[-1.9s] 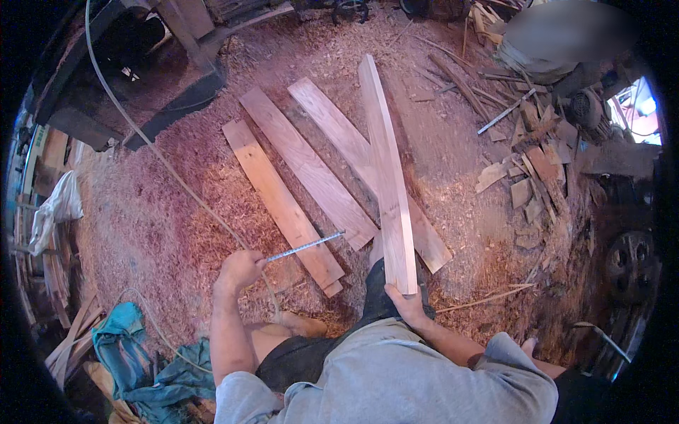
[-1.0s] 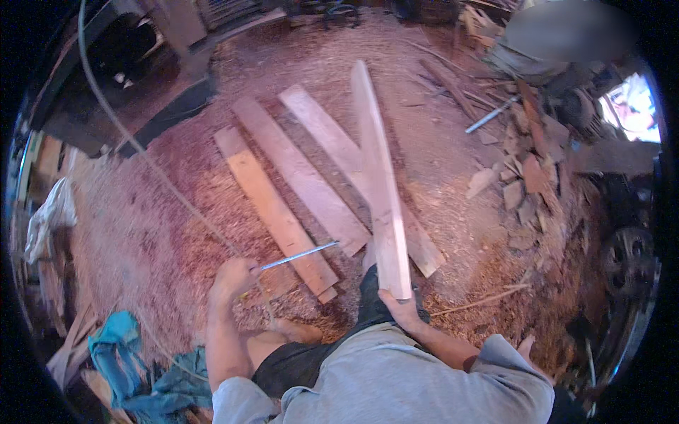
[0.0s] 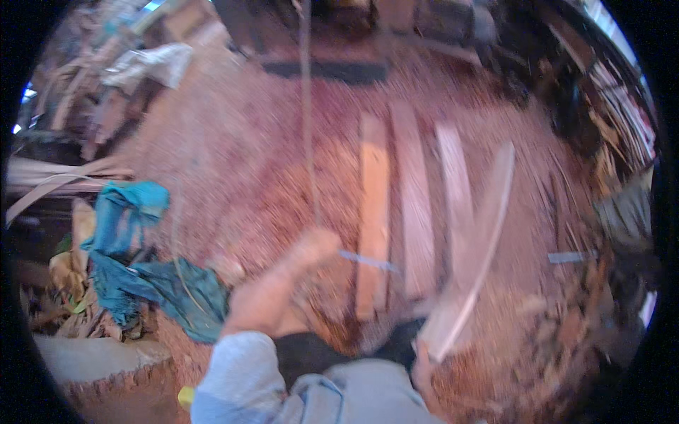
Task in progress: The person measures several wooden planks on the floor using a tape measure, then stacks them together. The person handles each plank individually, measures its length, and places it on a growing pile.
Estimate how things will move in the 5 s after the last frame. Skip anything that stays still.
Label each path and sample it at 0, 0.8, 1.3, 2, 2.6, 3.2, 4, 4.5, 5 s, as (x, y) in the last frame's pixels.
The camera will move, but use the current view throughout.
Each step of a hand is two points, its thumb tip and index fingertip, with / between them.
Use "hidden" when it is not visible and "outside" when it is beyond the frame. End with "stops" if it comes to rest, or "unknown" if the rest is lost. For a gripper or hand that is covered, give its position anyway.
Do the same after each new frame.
pale wooden plank with a dark mark: (483, 254) (484, 234) (485, 234) (486, 246) (476, 249) (476, 254) (500, 270) (508, 267) (488, 253)
yellow tape measure: (332, 251) (347, 253) (345, 253) (350, 253) (331, 255) (330, 255) (329, 256) (330, 256) (323, 255)
left hand: (331, 249)/(326, 250) (347, 256)/(346, 253) (345, 257)/(346, 254) (344, 255)/(344, 252) (335, 260)/(334, 258) (338, 260)/(333, 258) (337, 260)/(330, 258) stops
right hand: (421, 343)/(430, 337) (419, 323)/(419, 318) (420, 320)/(420, 316) (423, 332)/(424, 328) (414, 342)/(416, 337) (413, 341)/(417, 337) (479, 349)/(467, 330) (491, 354)/(483, 333) (443, 342)/(441, 326)

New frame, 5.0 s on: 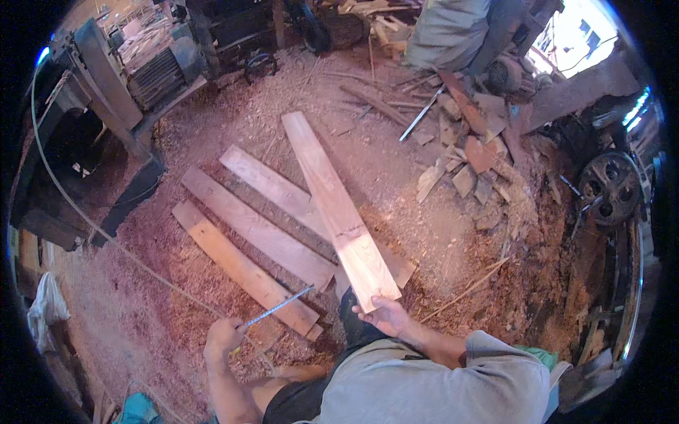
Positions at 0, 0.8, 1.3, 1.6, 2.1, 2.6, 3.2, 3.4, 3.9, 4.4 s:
right hand: (378, 298)/(365, 289) (364, 308)/(356, 300) (350, 316)/(349, 310) (349, 315)/(350, 309) (353, 314)/(354, 304) stops

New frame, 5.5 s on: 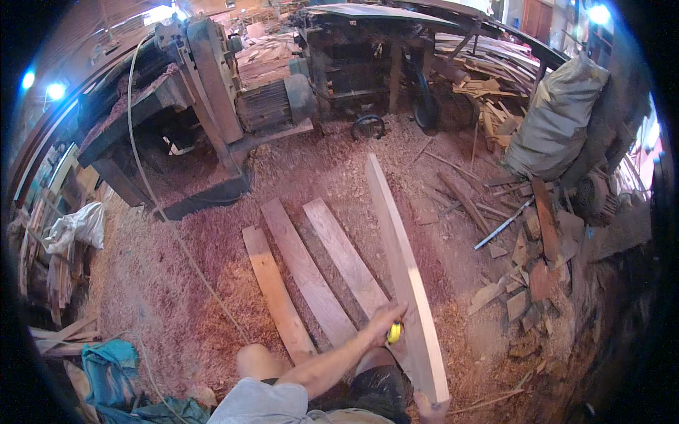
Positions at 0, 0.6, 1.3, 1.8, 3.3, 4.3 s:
pale wooden plank with a dark mark: (408, 281) (411, 108) (412, 69) hidden hidden hidden
yellow tape measure: (394, 333) (392, 176) (244, 339) hidden hidden (244, 373)
pair of pale pinkish wooden planks: (359, 281) (359, 281) (359, 281) (361, 286) (379, 300) (340, 321)
left hand: (405, 304)/(409, 309) (400, 137)/(403, 145) (235, 307)/(250, 309) (254, 364)/(249, 351) (281, 399)/(280, 385) (269, 371)/(269, 333)
right hand: (418, 394)/(436, 379) (436, 192)/(444, 179) (454, 103)/(458, 100) (388, 333)/(394, 324) (406, 382)/(406, 373) (265, 364)/(265, 356)

